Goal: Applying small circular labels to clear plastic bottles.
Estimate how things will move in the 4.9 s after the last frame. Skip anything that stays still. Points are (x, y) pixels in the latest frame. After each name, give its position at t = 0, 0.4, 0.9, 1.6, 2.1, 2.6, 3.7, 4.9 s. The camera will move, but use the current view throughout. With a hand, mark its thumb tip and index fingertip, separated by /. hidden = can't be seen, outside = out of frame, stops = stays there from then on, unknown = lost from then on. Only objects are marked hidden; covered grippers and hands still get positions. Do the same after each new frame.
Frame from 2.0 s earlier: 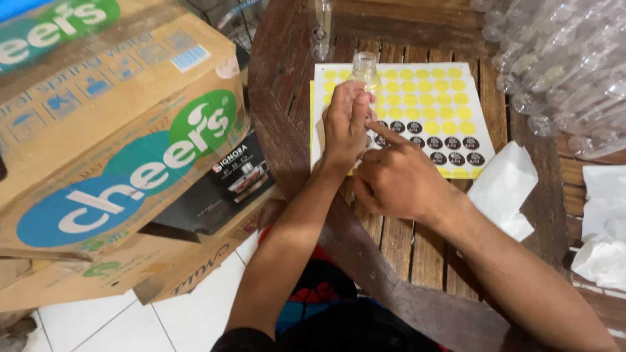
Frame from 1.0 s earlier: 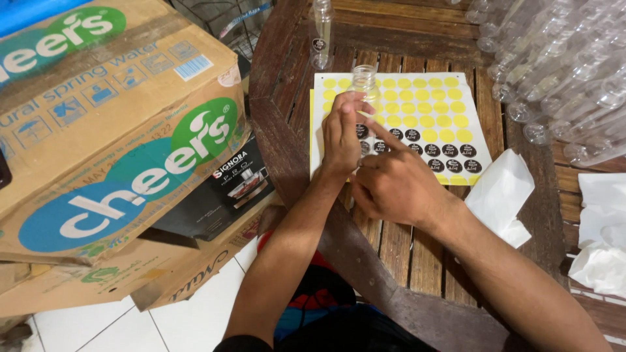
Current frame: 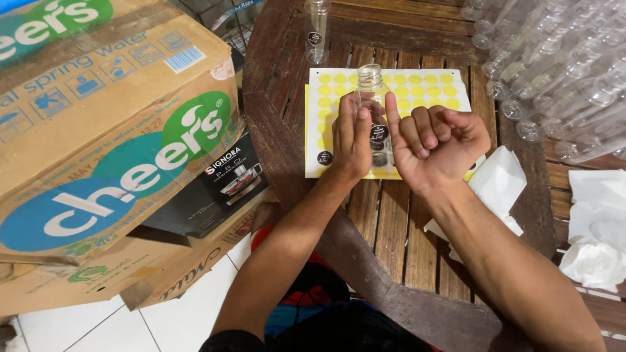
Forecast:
clear plastic bottle: (374, 115) (371, 116) (372, 116) (373, 117) (372, 117) (371, 117) (364, 108) (380, 102)
left hand: (362, 110)/(372, 95) (361, 112)/(367, 97) (362, 111)/(367, 96) (362, 110)/(365, 96) (363, 110)/(366, 96) (374, 127)/(365, 95) (344, 93)/(361, 83) (292, 120)/(307, 87)
right hand: (452, 112)/(450, 143) (446, 108)/(444, 138) (445, 102)/(444, 135) (448, 97)/(441, 135) (450, 96)/(440, 134) (450, 96)/(438, 136) (388, 117)/(394, 94) (356, 153)/(369, 117)

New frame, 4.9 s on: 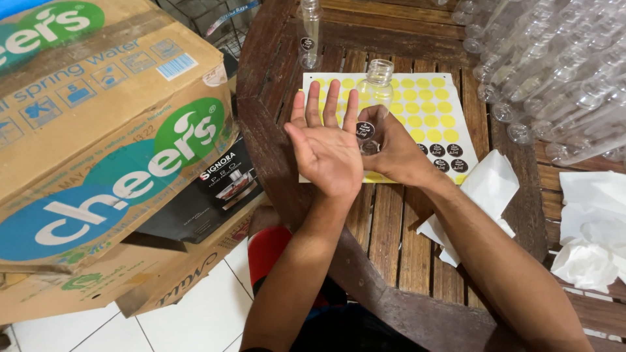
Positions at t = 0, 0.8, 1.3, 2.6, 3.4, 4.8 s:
clear plastic bottle: (373, 108) (376, 110) (374, 110) (354, 35) (347, 33) (350, 30)
left hand: (285, 126)/(300, 94) (299, 127)/(305, 92) (300, 128)/(305, 93) (349, 165)/(344, 158) (311, 163)/(290, 128) (423, 135)/(427, 122)
right hand: (350, 158)/(362, 122) (355, 168)/(359, 128) (356, 170)/(357, 132) (342, 70)/(353, 38) (335, 75)/(352, 35) (610, 78)/outside

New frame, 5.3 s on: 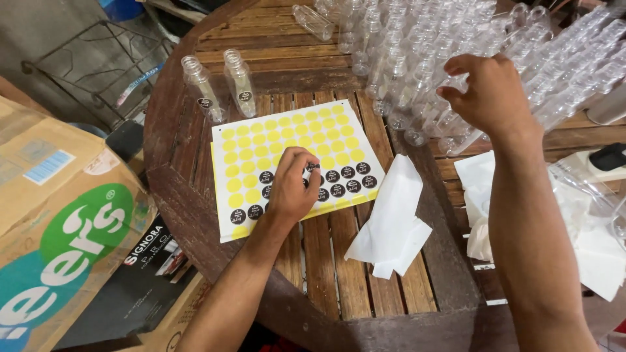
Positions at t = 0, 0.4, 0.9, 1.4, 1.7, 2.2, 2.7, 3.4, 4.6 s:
clear plastic bottle: (437, 110) (413, 115) (323, 154) (300, 166) (295, 165) (292, 161) (295, 158) (313, 156) (284, 144)
left hand: (316, 167)/(317, 163) (318, 165)/(317, 160) (332, 179)/(313, 147) (294, 176)/(307, 149) (299, 175)/(304, 155) (293, 168)/(296, 147) (301, 166)/(296, 143) (327, 173)/(306, 149) (291, 156)/(272, 142)
right hand: (439, 95)/(444, 71) (416, 79)/(424, 75) (312, 120)/(324, 121) (289, 116)/(292, 120) (281, 115)/(276, 117) (289, 114)/(285, 110) (295, 124)/(290, 118) (333, 143)/(327, 130) (297, 118)/(287, 103)

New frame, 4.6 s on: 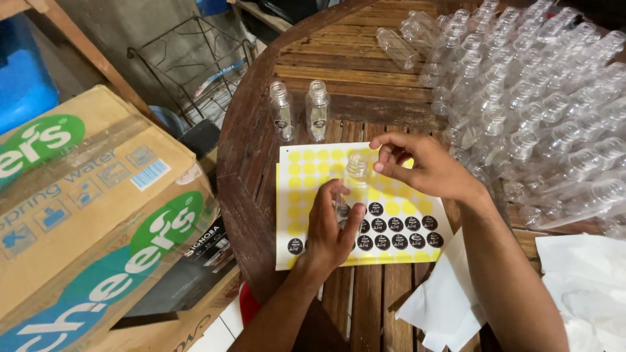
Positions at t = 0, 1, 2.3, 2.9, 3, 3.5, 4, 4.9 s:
clear plastic bottle: (354, 188) (311, 183) (296, 187) (294, 184) (294, 184) (293, 185) (296, 186) (298, 191)
sheet of round stickers: (360, 202) (360, 202) (360, 202) (360, 202) (360, 202) (360, 202) (358, 203) (361, 215)
left hand: (361, 207)/(342, 184) (303, 183)/(315, 172) (290, 179)/(304, 194) (283, 178)/(296, 183) (283, 177)/(296, 183) (282, 178)/(295, 183) (288, 180)/(299, 186) (291, 182)/(301, 195)
right hand: (375, 170)/(366, 151) (346, 210)/(330, 193) (331, 215)/(311, 198) (333, 216)/(308, 195) (333, 217)/(308, 197) (334, 216)/(308, 194) (353, 180)/(345, 160) (322, 167)/(334, 155)

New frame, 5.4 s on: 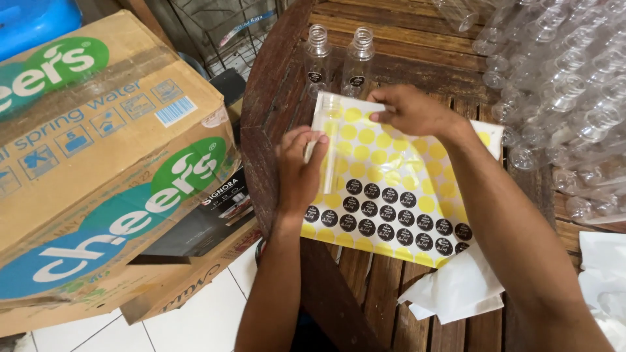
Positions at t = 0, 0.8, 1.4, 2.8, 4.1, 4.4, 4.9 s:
clear plastic bottle: (327, 147) (342, 165) (354, 169) (346, 167) hidden hidden hidden
sheet of round stickers: (396, 178) (418, 167) (418, 167) (418, 167) (421, 185) (414, 184) (415, 186)
left hand: (326, 137)/(324, 137) (342, 147)/(351, 159) (347, 152)/(363, 162) (334, 145)/(357, 153) (340, 158)/(349, 150) (331, 157)/(338, 168) (370, 222)/(369, 200)
right hand: (372, 122)/(369, 118) (383, 177)/(375, 169) (386, 193)/(393, 175) (382, 190)/(386, 175) (365, 211)/(341, 158) (361, 215)/(342, 151) (366, 213)/(360, 147)

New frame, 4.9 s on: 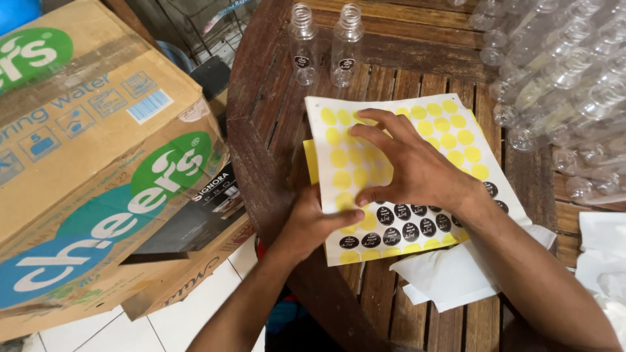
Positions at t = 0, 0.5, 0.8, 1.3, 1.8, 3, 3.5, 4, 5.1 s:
left hand: (363, 214)/(362, 189) (364, 215)/(365, 186) (366, 216)/(367, 186) (370, 210)/(369, 183) (364, 194)/(372, 179) (358, 185)/(374, 177) stops
right hand: (358, 204)/(349, 134) (386, 216)/(383, 188) (386, 218)/(387, 194) (394, 219)/(392, 195) (393, 211)/(395, 186) (391, 206)/(388, 194) stops

